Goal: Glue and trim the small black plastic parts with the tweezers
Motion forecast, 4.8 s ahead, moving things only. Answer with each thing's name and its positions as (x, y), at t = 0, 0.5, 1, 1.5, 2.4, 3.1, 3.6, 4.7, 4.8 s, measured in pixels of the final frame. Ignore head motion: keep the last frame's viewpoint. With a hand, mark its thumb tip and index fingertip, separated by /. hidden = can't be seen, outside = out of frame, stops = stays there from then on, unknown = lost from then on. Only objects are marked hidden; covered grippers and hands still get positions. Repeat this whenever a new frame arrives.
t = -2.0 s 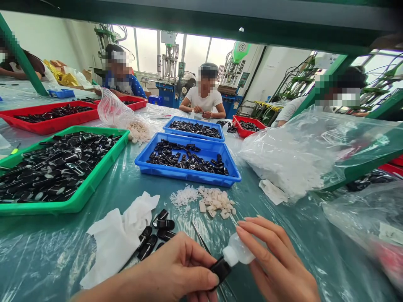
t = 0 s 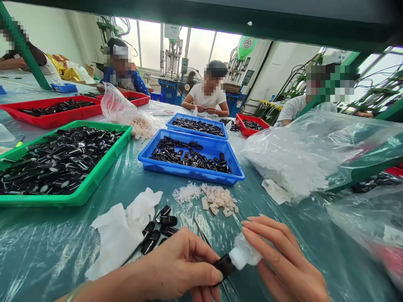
translucent glue bottle: (246, 251) (246, 252) (246, 253) (247, 254) (248, 255) (247, 254) (246, 251) (247, 235) (246, 239)
black plastic shell: (224, 268) (224, 269) (224, 270) (225, 271) (225, 271) (226, 271) (227, 272) (223, 255) (223, 257)
left hand: (231, 275)/(225, 293) (230, 276)/(225, 293) (227, 278)/(225, 294) (228, 281)/(227, 294) (228, 282)/(223, 299) (229, 279)/(224, 300) (232, 281)/(227, 298) (236, 274)/(232, 274) (234, 280)/(233, 279)
right hand: (261, 242)/(241, 234) (261, 242)/(241, 235) (261, 244)/(241, 238) (262, 244)/(242, 238) (260, 245)/(242, 240) (263, 251)/(243, 241) (263, 244)/(243, 235) (259, 233)/(245, 219) (261, 234)/(244, 223)

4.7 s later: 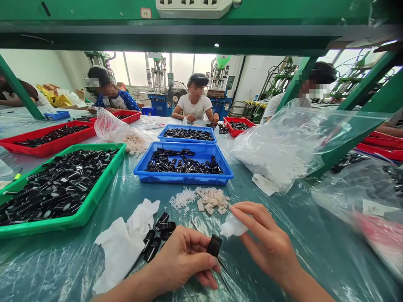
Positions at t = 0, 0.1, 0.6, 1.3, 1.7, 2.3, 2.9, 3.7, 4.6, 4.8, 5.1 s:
translucent glue bottle: (234, 226) (233, 229) (232, 236) (235, 241) (241, 222) (248, 205) stops
black plastic shell: (214, 247) (215, 248) (218, 255) (217, 258) (216, 258) (214, 261) (211, 242) (181, 205) (163, 187) (165, 188) (172, 194)
left hand: (224, 260)/(224, 263) (224, 265)/(225, 267) (222, 274)/(224, 281) (223, 270)/(224, 277) (225, 272)/(226, 268) (224, 270)/(227, 262) (223, 257)/(223, 257) (190, 213)/(191, 210) (170, 191)/(172, 191) (173, 193)/(175, 193) (180, 198)/(180, 199)
right hand: (244, 222)/(229, 211) (246, 223)/(229, 215) (247, 227)/(229, 223) (249, 232)/(231, 227) (245, 221)/(235, 208) (240, 209)/(242, 202) (239, 207)/(242, 203) (239, 206)/(242, 199) (237, 207)/(241, 200) (238, 204)/(246, 193) (238, 218)/(238, 204)

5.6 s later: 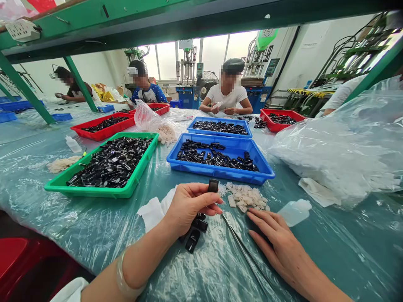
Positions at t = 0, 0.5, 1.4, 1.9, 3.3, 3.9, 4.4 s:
black plastic shell: (213, 187) (224, 207) (237, 223) (241, 227) (248, 250) (247, 256) (247, 260)
left hand: (222, 193)/(222, 194) (236, 213)/(234, 207) (248, 233)/(249, 226) (256, 241)/(253, 243) (255, 264)/(256, 271) (254, 271)/(252, 276) (258, 279)/(246, 276)
right hand: (253, 228)/(245, 212) (259, 225)/(255, 211) (261, 224)/(256, 227) (264, 225)/(255, 229) (256, 248)/(249, 246) (256, 254)/(249, 261) (239, 218)/(231, 221)

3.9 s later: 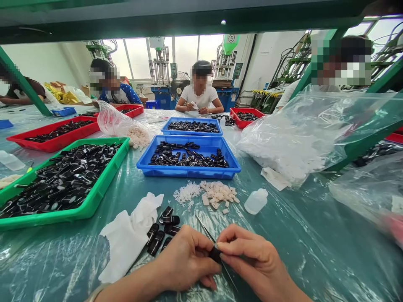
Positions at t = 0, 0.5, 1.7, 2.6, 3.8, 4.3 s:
black plastic shell: (215, 254) (215, 258) (217, 254) (213, 245) stops
left hand: (221, 269)/(220, 274) (224, 276)/(215, 275) (216, 269)/(209, 269) (219, 259)/(214, 262) stops
right hand: (221, 251)/(216, 260) (210, 216)/(203, 221) (197, 202)/(197, 207) (219, 235)/(215, 238) (218, 239)/(212, 239) (218, 240)/(213, 242)

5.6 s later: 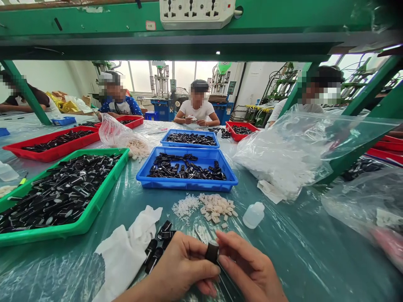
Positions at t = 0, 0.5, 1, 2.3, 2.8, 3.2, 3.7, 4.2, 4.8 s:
black plastic shell: (212, 253) (212, 253) (200, 235) (159, 190) (98, 187) hidden hidden hidden hidden
black plastic shell: hidden hidden hidden hidden hidden hidden hidden (207, 255) (219, 238)
left hand: (221, 269)/(220, 276) (217, 274)/(226, 273) (206, 249)/(213, 245) (166, 196)/(166, 194) (93, 180)/(100, 179) (68, 178)/(73, 177) (161, 244)/(169, 251) (200, 257)/(212, 262) (213, 225)/(216, 233)
right hand: (223, 257)/(213, 237) (224, 247)/(215, 226) (218, 246)/(210, 231) unknown

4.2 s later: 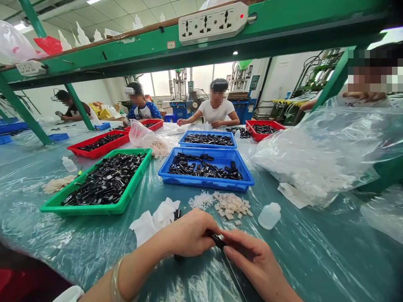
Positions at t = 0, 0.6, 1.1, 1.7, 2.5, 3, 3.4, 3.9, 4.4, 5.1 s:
translucent glue bottle: (269, 216) (269, 216) (269, 216) (270, 215) (251, 230) (249, 234) (248, 235) (249, 237) (252, 240) (253, 241)
black plastic shell: (218, 242) (229, 229) (223, 228) (220, 225) (233, 245) (234, 249) (234, 250) stops
left hand: (211, 242)/(222, 248) (224, 216)/(227, 225) (230, 224)/(227, 237) (227, 227)/(226, 233) (238, 253)/(237, 261) (238, 255)/(238, 262) (239, 255)/(238, 263) (240, 258)/(236, 267) (239, 256)/(232, 265) (238, 261)/(233, 270)
right hand: (225, 245)/(216, 232) (230, 234)/(228, 227) (238, 229)/(235, 225) (261, 215)/(261, 204) (266, 225)/(243, 211) (268, 226)/(241, 217) (266, 225)/(241, 218) (266, 225)/(242, 222) (265, 228)/(242, 223) (264, 230)/(243, 226)

